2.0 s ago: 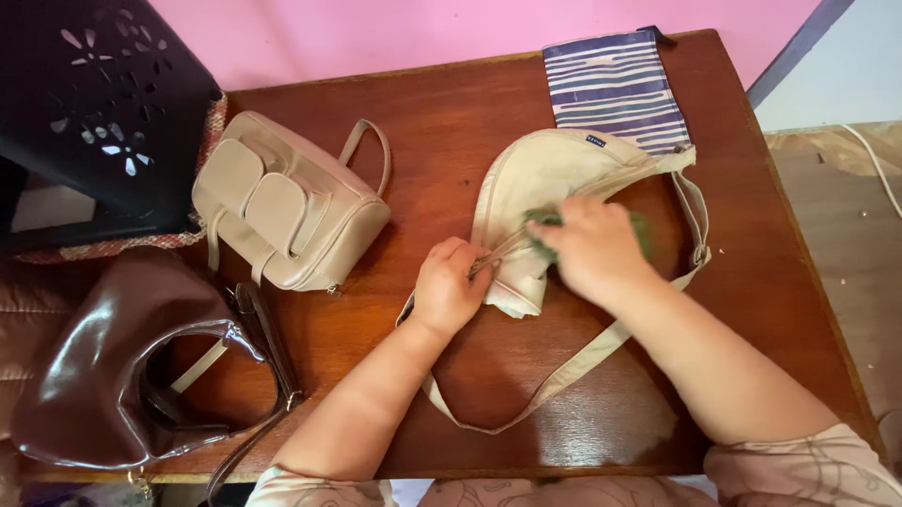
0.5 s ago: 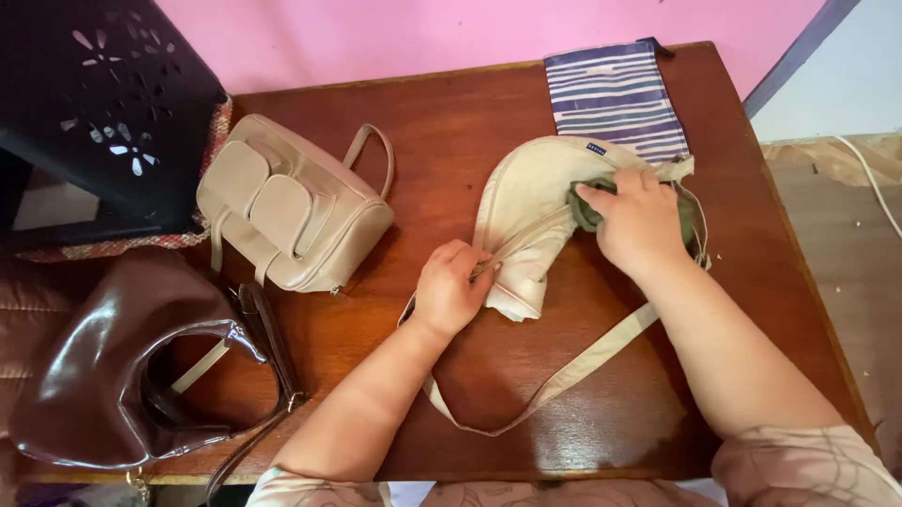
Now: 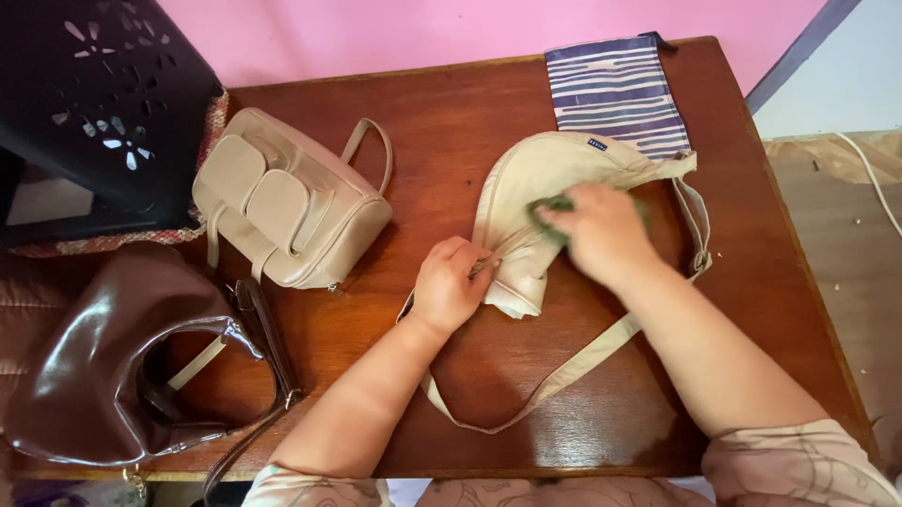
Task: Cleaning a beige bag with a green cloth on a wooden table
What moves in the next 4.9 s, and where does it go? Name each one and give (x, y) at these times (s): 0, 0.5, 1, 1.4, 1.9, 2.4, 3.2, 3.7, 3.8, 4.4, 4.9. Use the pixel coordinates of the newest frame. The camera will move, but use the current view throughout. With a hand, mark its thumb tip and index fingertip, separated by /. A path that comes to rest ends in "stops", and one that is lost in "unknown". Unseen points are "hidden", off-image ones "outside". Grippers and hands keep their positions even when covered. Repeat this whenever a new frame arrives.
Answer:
green cloth: (581, 220) (541, 245) (523, 253) (619, 203) (566, 229) (526, 261) (560, 233) (530, 258) (540, 244) (623, 192) (541, 246)
left hand: (493, 265)/(486, 259) (488, 265)/(485, 257) (486, 273)/(476, 263) (492, 265)/(485, 257) (491, 264)/(484, 257) (480, 272)/(481, 257) (490, 268)/(485, 259) (485, 266)/(481, 260) (490, 268)/(485, 260) (477, 263)/(468, 253) (484, 273)/(481, 257)
right hand: (562, 221)/(538, 218) (515, 254)/(503, 249) (533, 254)/(497, 240) (597, 211)/(577, 198) (543, 237)/(530, 231) (529, 275)/(487, 258) (545, 241)/(515, 231) (530, 263)/(488, 252) (537, 261)/(500, 246) (622, 203)/(604, 167) (524, 257)/(497, 240)

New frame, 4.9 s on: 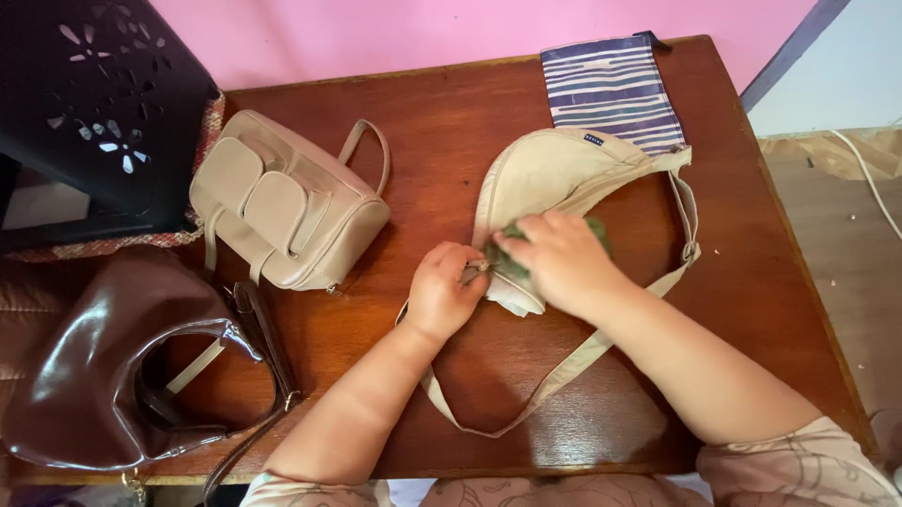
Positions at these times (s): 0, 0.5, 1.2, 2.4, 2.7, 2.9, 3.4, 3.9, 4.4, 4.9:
beige crescent shoulder bag: (545, 194) (536, 206) (527, 215) (545, 222) stops
green cloth: (538, 245) (577, 224) (561, 238) (538, 270) (528, 269) (534, 259) (537, 257) (531, 262) (544, 255) (524, 262)
left hand: (482, 273)/(479, 257) (474, 254)/(467, 237) (460, 256)/(453, 209) (495, 274)/(492, 272) (488, 270)/(483, 266) (493, 273)/(488, 269) (492, 272)/(485, 270) (491, 276)/(483, 275) (490, 273)/(483, 267) (489, 277)/(490, 276)
right hand: (522, 256)/(495, 239) (573, 231)/(542, 213) (562, 253)/(524, 236) (516, 258)/(502, 240) (520, 275)/(518, 245) (511, 258)/(518, 230) (517, 261)/(524, 237) (511, 268)/(514, 237) (527, 251)/(532, 224) (515, 273)/(517, 244)

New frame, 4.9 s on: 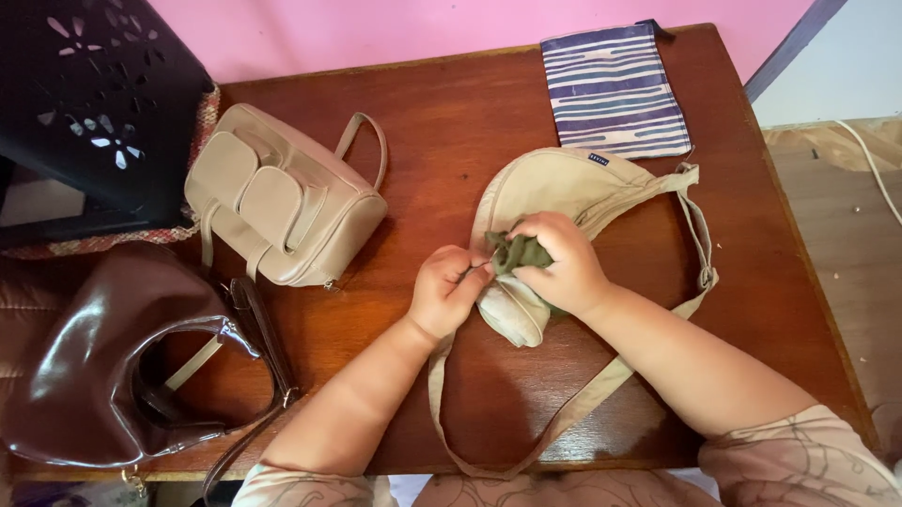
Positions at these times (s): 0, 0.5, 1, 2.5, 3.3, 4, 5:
green cloth: (526, 256) (536, 247) (541, 247) (538, 262) (548, 251) (545, 258) (547, 250)
right hand: (516, 267)/(518, 238) (521, 250)/(528, 222) (528, 251)/(529, 221) (529, 271)/(519, 247) (536, 260)/(529, 228) (539, 269)/(522, 247) (536, 259)/(528, 227)

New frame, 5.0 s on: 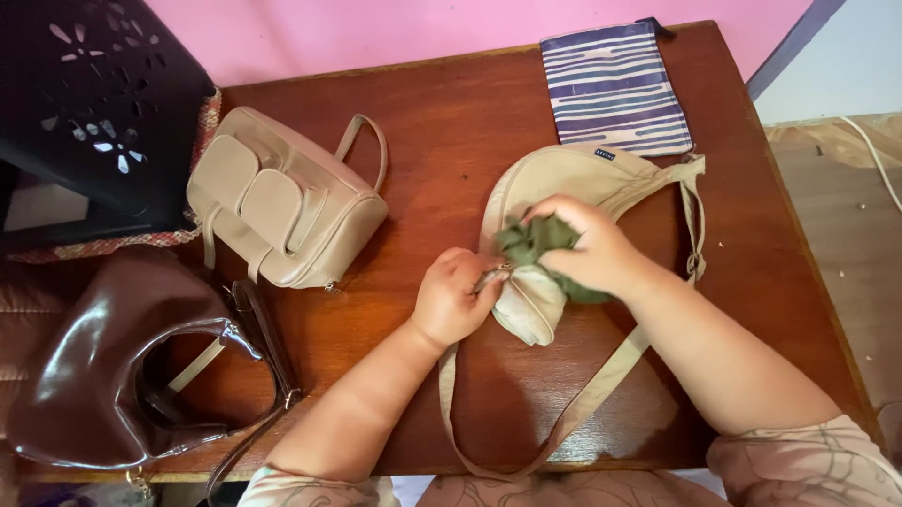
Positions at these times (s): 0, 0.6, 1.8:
beige crescent shoulder bag: (552, 208) (554, 209) (461, 171)
green cloth: (548, 249) (535, 261) (621, 237)
left hand: (500, 278)/(494, 268) (498, 285)/(490, 273) (434, 229)/(411, 215)
right hand: (537, 259)/(529, 227) (523, 273)/(514, 249) (594, 238)/(576, 212)

